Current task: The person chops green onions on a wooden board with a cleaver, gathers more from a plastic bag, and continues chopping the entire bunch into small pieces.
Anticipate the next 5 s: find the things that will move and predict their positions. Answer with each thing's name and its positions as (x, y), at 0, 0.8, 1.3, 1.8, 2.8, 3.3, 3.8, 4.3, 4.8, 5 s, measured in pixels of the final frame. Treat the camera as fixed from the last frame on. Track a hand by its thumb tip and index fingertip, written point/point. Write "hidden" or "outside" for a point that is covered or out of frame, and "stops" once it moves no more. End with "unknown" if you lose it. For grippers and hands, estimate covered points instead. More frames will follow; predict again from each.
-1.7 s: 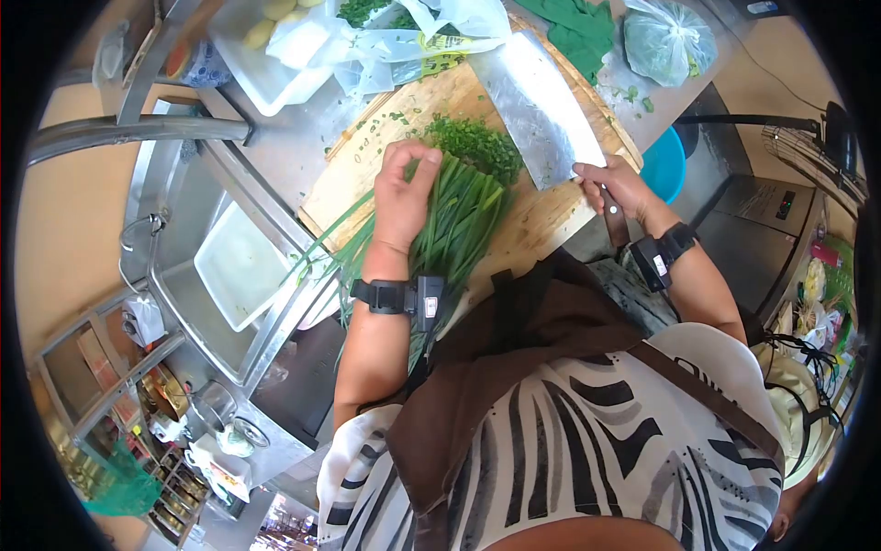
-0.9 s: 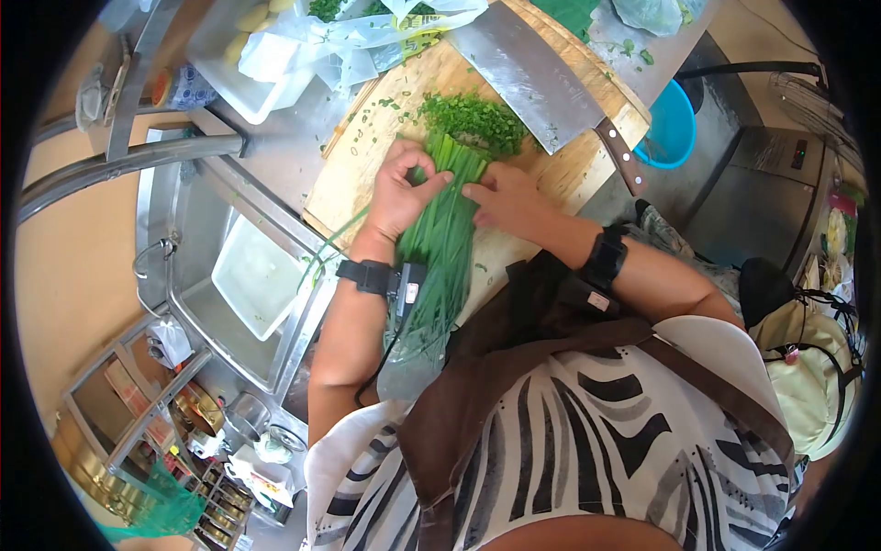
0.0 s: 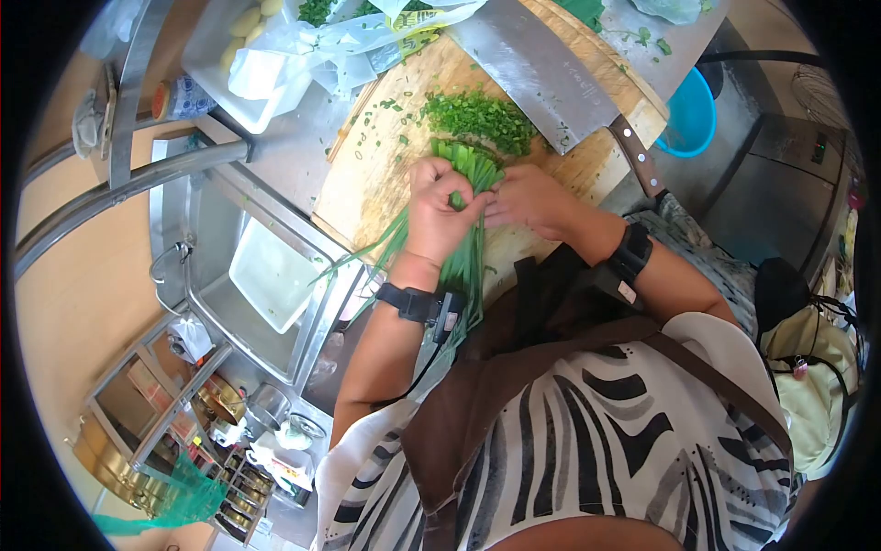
steel cleaver with wooden handle: (548, 85) (548, 85) (548, 85) (548, 85) (490, 175) (451, 151) (494, 177) (458, 149) (435, 151) (470, 148)
bunch of green onions: (454, 231) (456, 236) (461, 233) (432, 244) (411, 247) stops
left hand: (487, 199)/(464, 201) (479, 191)/(458, 197) (486, 195)/(467, 199) (490, 192)/(477, 199) (488, 191)/(468, 198) (490, 190)/(474, 188) (485, 188)/(474, 184) (488, 193)/(472, 196) stops
right hand: (490, 189)/(482, 194) (491, 188)/(487, 187) (482, 192)/(476, 193) (579, 154)/(581, 130) (598, 216)/(590, 203) (537, 180)/(544, 173) (603, 224)/(599, 213) (549, 186)/(556, 180) (516, 175)/(530, 171) (544, 185)/(555, 179)

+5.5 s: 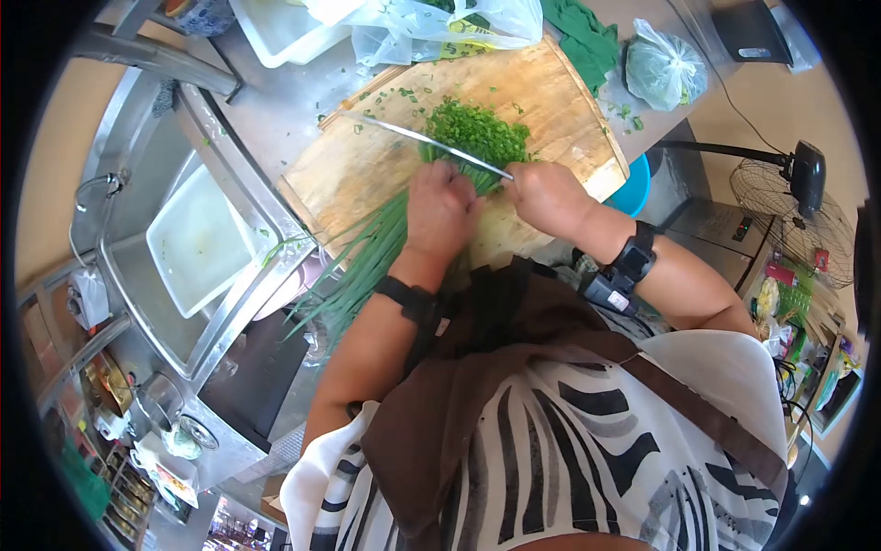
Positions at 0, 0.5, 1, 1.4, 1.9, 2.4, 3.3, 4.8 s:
steel cleaver with wooden handle: (438, 143) (491, 185) (497, 193) (442, 145) (460, 174) (492, 195) (433, 165) (442, 173)
bunch of green onions: (388, 241) (387, 243) (384, 249) (385, 251) (385, 250) (381, 254) stops
left hand: (476, 205)/(465, 203) (478, 200)/(467, 200) (475, 203)/(465, 204) (474, 209)/(465, 206) (474, 204)/(465, 204) (473, 209)/(462, 206) (473, 213)/(462, 208) (476, 225)/(464, 210)
right hand: (513, 194)/(516, 192) (567, 233)/(568, 231) (584, 243)/(583, 239) (513, 194)/(518, 192) (541, 221)/(543, 220) (570, 240)/(581, 243) (512, 217)/(523, 218) (513, 229)/(526, 229)

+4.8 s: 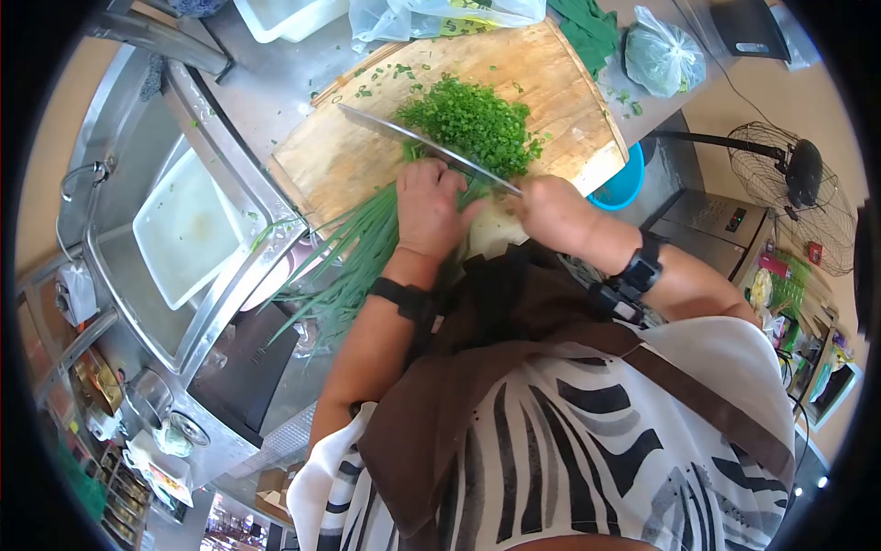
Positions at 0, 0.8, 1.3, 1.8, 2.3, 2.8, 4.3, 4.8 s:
steel cleaver with wooden handle: (440, 150) (522, 90) (523, 89) (523, 89) (523, 89) (523, 89) (513, 90) (534, 115)
bunch of green onions: (377, 240) (410, 195) (457, 202) (440, 208) (440, 207) (437, 217) (416, 208) (399, 216)
left hand: (475, 204)/(464, 188) (497, 160)/(492, 143) (450, 112)/(427, 109) (441, 129)/(419, 124) (456, 149)/(428, 148) (478, 175)/(467, 167) (495, 176)/(487, 174) (493, 176)/(486, 173)
right hand: (515, 208)/(527, 208) (565, 132)/(565, 134) (558, 145)/(573, 137) (491, 182)/(498, 194) (486, 174)/(498, 186) (478, 173)/(476, 181) (581, 146)/(588, 123) (583, 179)/(581, 188)

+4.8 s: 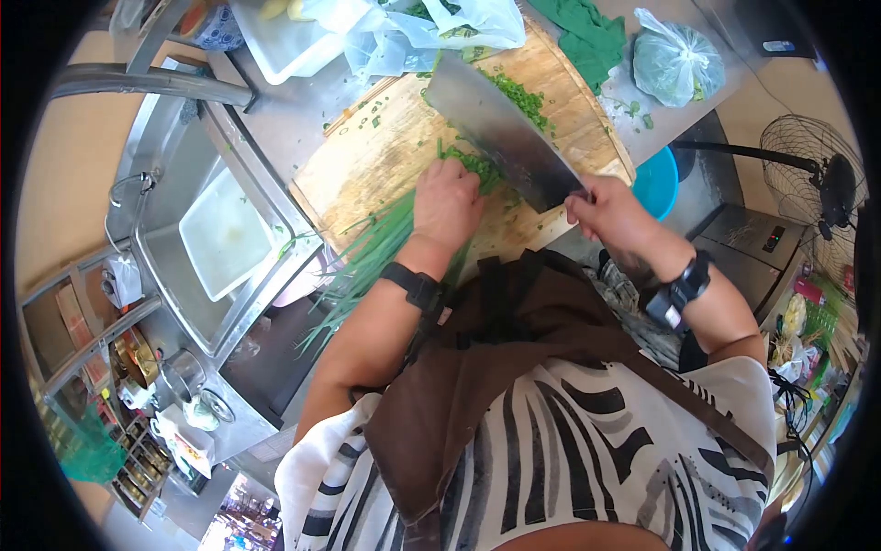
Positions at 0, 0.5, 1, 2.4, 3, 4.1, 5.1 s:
steel cleaver with wooden handle: (515, 141) (481, 176) (485, 180) (464, 168) (472, 176) (486, 192) (441, 157)
bunch of green onions: (392, 237) (393, 235) (394, 242) (392, 247) (392, 250) (388, 252) (385, 255)
right hand: (565, 203)/(566, 211) (556, 224)/(560, 219) (566, 225)/(572, 225) (534, 209)/(545, 209) (551, 217)/(554, 216) (560, 238)/(574, 238) (504, 200)/(517, 202)

